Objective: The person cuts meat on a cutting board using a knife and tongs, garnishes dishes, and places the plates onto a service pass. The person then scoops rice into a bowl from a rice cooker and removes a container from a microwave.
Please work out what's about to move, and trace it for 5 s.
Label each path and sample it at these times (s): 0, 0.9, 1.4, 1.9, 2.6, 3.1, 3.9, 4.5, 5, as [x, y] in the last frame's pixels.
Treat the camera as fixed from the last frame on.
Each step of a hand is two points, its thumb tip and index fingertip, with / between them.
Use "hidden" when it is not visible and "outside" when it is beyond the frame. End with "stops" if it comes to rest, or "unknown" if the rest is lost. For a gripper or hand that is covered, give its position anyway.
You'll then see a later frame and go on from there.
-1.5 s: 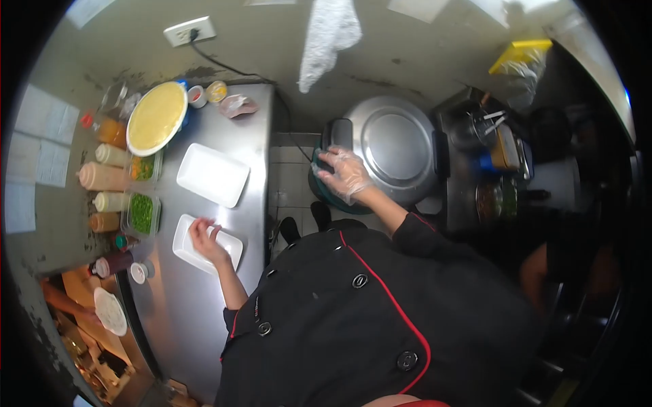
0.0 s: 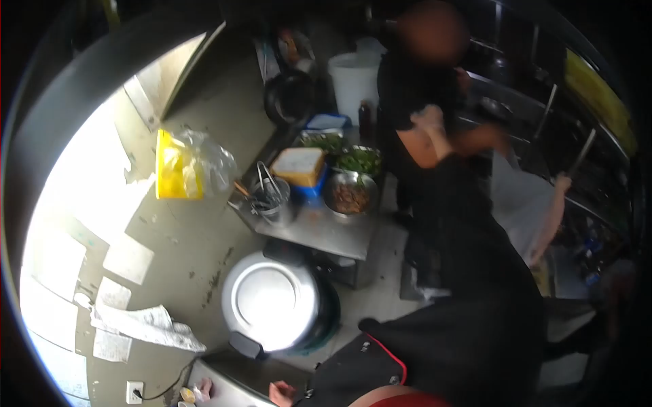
left hand: [268, 378]/[282, 382] [415, 214]/[420, 203] [329, 308]/[325, 302] [240, 400]/[239, 401] outside outside outside/[276, 406] unknown
right hand: [411, 115]/[420, 118] [388, 143]/[391, 137] [284, 301]/[281, 299] [203, 406]/outside outside outside outside outside outside

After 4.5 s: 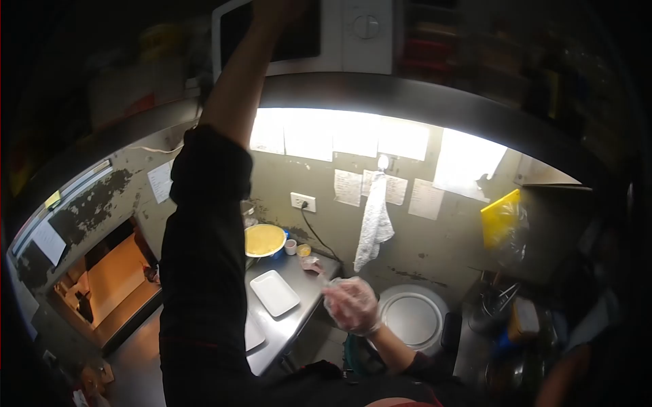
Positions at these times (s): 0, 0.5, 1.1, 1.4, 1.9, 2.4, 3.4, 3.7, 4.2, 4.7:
microwave door: [280, 37] [239, 29] [154, 77] stops
small white lidded cup: hidden hidden hidden hidden hidden [245, 183] [254, 268] [239, 282] [198, 335] [194, 364]
small white lidded cup: hidden hidden hidden hidden hidden hidden hidden hidden [238, 211] [208, 345]
left hand: outside outside [108, 129]/[94, 118] [153, 223]/[150, 218] [192, 204]/[190, 197] [234, 190]/[246, 170] [247, 277]/[243, 244] [237, 291]/[226, 260] [209, 336]/[185, 327] [204, 363]/[179, 360]
right hand: [337, 302]/[327, 289] [349, 287]/[345, 272] [287, 18]/[289, 10] [294, 28]/[303, 23] [268, 21]/[285, 13] [239, 177]/[234, 169] [275, 49]/[276, 35] [294, 67]/[290, 51] [240, 224]/[219, 210] [217, 357]/[205, 348]

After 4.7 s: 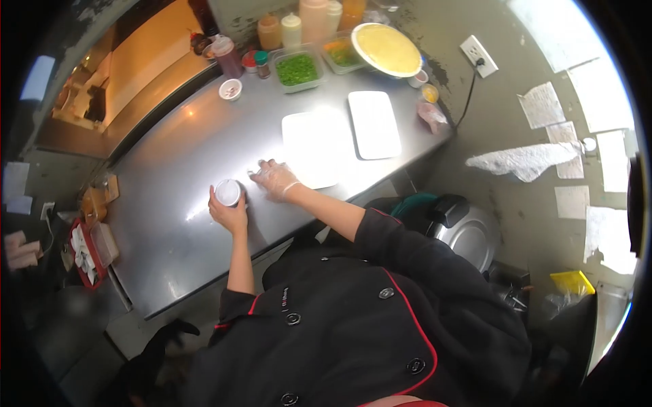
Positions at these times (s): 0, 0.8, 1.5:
small white lidded cup: [228, 192] [268, 191] hidden
small white lidded cup: [259, 171] [271, 182] [271, 182]
left hand: [243, 194]/[210, 188] [248, 168]/[189, 151] unknown
right hand: [264, 191]/[253, 173] [439, 128]/[447, 114] unknown

